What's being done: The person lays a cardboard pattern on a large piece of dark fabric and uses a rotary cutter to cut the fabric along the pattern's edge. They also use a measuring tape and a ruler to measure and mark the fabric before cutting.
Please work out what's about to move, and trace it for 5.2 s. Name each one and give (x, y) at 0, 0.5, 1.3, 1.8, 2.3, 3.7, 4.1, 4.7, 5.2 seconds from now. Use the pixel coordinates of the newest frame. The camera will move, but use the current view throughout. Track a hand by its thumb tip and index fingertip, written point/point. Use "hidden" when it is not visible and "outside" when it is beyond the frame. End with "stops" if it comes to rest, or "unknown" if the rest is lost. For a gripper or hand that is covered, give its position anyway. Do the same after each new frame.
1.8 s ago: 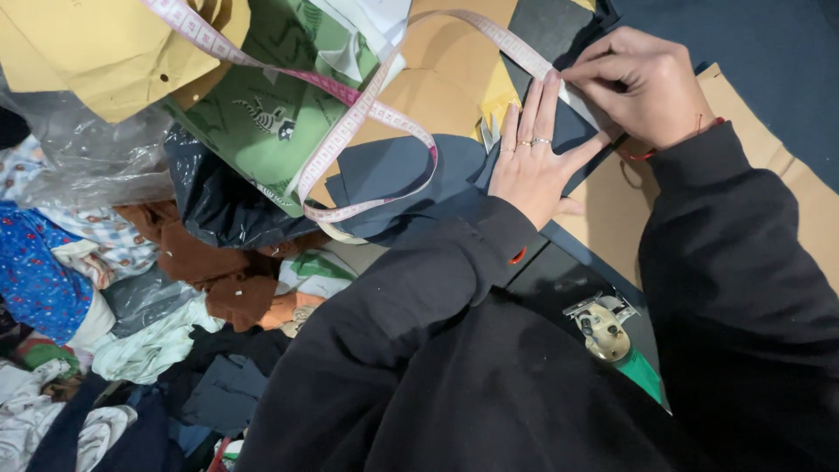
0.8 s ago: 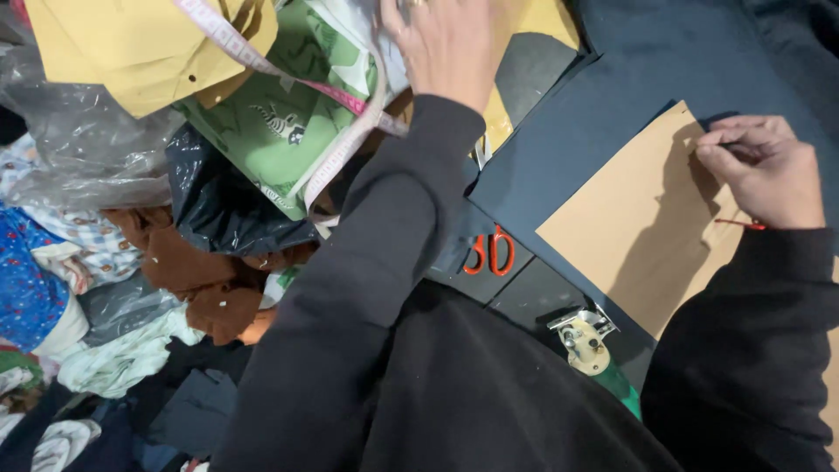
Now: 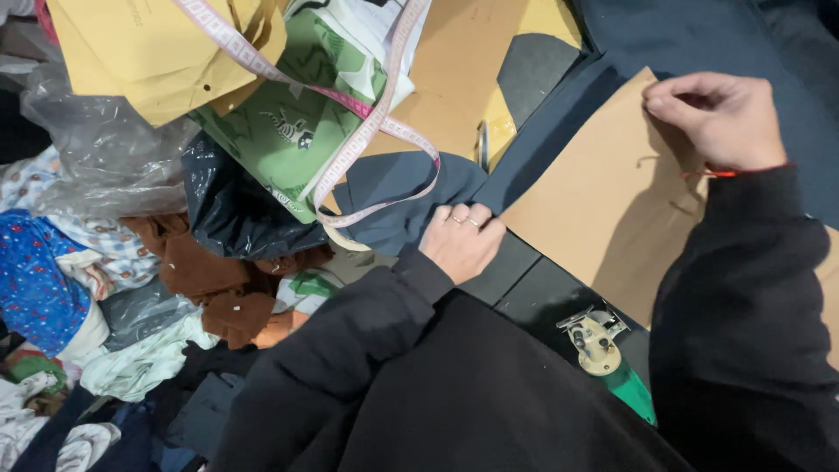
large brown cardboard pattern: (655, 210) (647, 199) (697, 182) (655, 194) (665, 215) outside outside (637, 465) outside
left hand: (498, 237)/(493, 232) (503, 240)/(516, 214) (526, 262)/(537, 204) (526, 261)/(539, 203) (515, 192)/(514, 161) outside outside outside/(615, 461) (640, 465)/(645, 460)
right hand: (658, 95)/(656, 89) (626, 75)/(625, 69) (508, 184)/(492, 169) (590, 74)/(588, 67) (779, 133)/(783, 134) outside outside/(619, 467) outside/(600, 462) (597, 463)/(607, 454)

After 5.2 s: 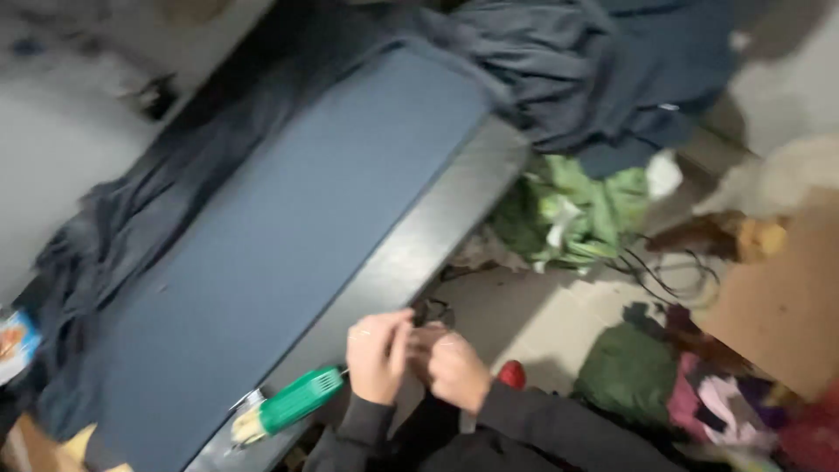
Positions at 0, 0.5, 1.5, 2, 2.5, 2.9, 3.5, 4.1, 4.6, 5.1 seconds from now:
green electric rotary cutter: (286, 405) (188, 421) (520, 313) (502, 294) (473, 257) (460, 218) (441, 185) hidden hidden hidden
left hand: (410, 333)/(410, 321) (77, 439)/(83, 423) (478, 272)/(479, 241) (477, 270)/(478, 244) (473, 267)/(472, 240) (479, 268)/(477, 239) (532, 343)/(557, 308) (501, 405)/(513, 402) (527, 355)/(556, 355) (476, 353)/(506, 355)
right hand: (422, 363)/(411, 346) (269, 400)/(238, 371) (536, 316)/(553, 282) (523, 302)/(538, 270) (502, 259)/(518, 236) (489, 214)/(503, 198) (472, 176)/(486, 168) unknown

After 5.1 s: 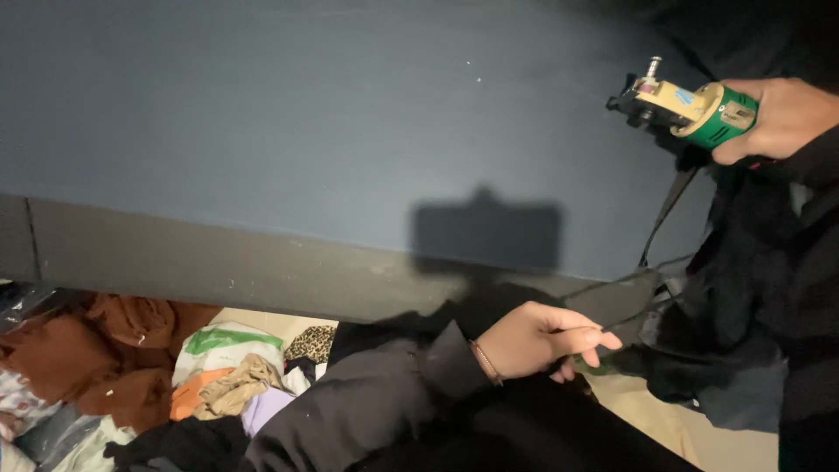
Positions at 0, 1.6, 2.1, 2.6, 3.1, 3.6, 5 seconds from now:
green electric rotary cutter: hidden (728, 5) outside outside outside outside outside
left hand: (594, 330)/(614, 344) (585, 312)/(608, 323) (628, 277)/(658, 285) (597, 270)/(630, 277) (567, 263)/(603, 267) (544, 252)/(581, 258) (499, 232)/(533, 237)

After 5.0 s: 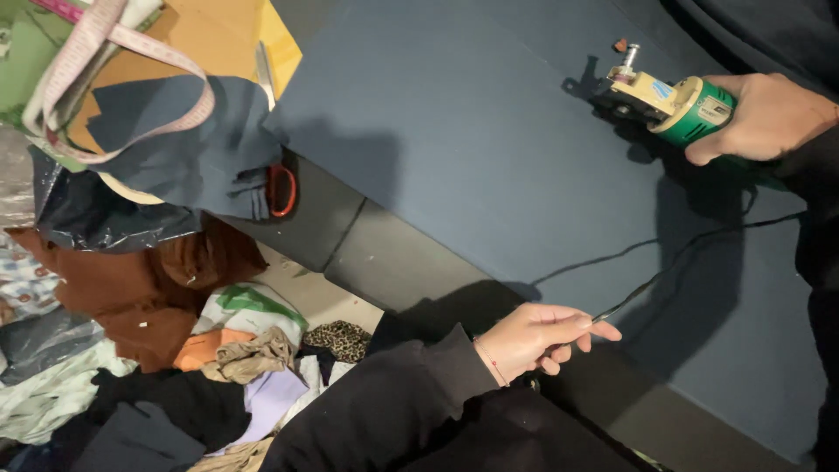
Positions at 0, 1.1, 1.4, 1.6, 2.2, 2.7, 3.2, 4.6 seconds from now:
green electric rotary cutter: (682, 110) (641, 43) (629, 30) (618, 16) (587, 1) (721, 157) outside (783, 376)
left hand: (586, 322)/(607, 338) (570, 309)/(589, 330) (566, 308)/(586, 328) (570, 307)/(596, 324) (569, 312)/(572, 343) (570, 331)/(589, 354) (614, 413)/(621, 431) (662, 422)/(659, 429)
right hand: (699, 162)/(699, 93) (654, 97)/(671, 43) (643, 82)/(660, 27) (634, 68)/(657, 18) (589, 57)/outside unknown

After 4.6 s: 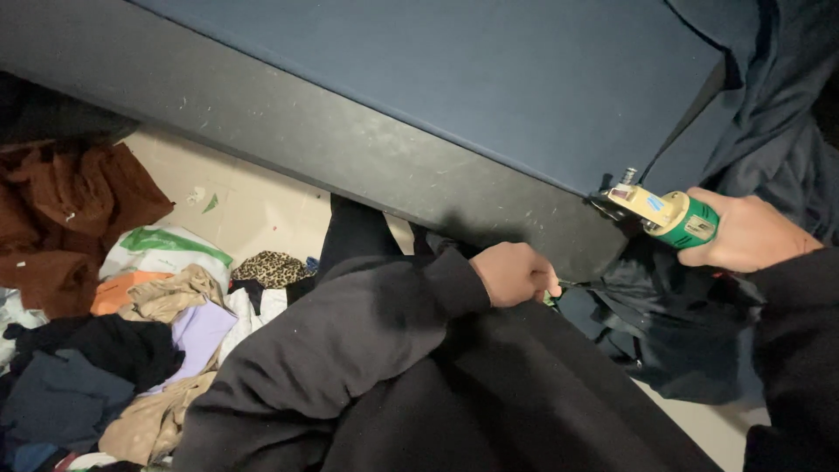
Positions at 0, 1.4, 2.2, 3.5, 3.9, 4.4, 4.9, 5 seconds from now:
green electric rotary cutter: (671, 218) (648, 177) (625, 158) (602, 141) (577, 127) (579, 127) (526, 125) (514, 104)
left hand: (550, 280)/(553, 291) (544, 296)/(559, 315) (543, 287)/(544, 302) (534, 281)/(535, 294) (503, 272)/(506, 283) (455, 270)/(448, 263) (407, 211)/(402, 209) (396, 198)/(392, 198)
right hand: (683, 260)/(676, 212) (661, 219)/(653, 170) (639, 199)/(627, 143) (614, 183)/(599, 128) (588, 173)/(575, 114) (583, 174)/(582, 112) (530, 162)/(533, 99) (516, 157)/(522, 96)

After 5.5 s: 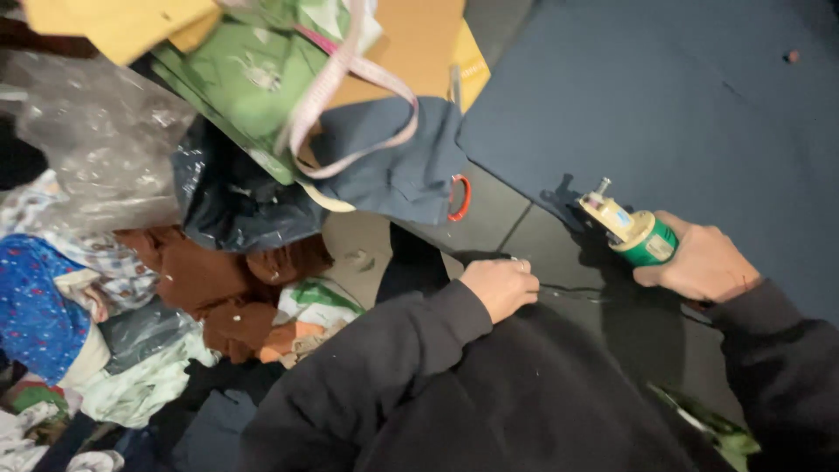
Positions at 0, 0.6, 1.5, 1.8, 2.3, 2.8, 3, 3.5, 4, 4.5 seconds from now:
green electric rotary cutter: (637, 236) (597, 215) (530, 181) (520, 195) (439, 250) (424, 242) (430, 230) (464, 178) (495, 118) (515, 91)
red-handled scissors: (459, 184) (446, 96) (441, 100) (436, 108) (428, 139) stops
small dark blue fabric pieces: (387, 157) (379, 156) (372, 147) (374, 156) (350, 174) (346, 185) stops
left hand: (534, 298)/(526, 295) (468, 201)/(475, 191) (435, 178)/(446, 155) (432, 181)/(440, 161) (416, 176)/(414, 168) (404, 168)/(405, 164) (404, 172)/(404, 167) (407, 175)/(408, 162) (412, 167)/(413, 151) (411, 166)/(413, 152)
right hand: (639, 277)/(644, 222) (602, 260)/(607, 205) (531, 220)/(538, 170) (514, 237)/(528, 195) (413, 253)/(429, 248) (401, 232)/(423, 237) (411, 219)/(432, 222) (446, 161)/(460, 171) (478, 100)/(492, 115) (497, 75)/(510, 84)

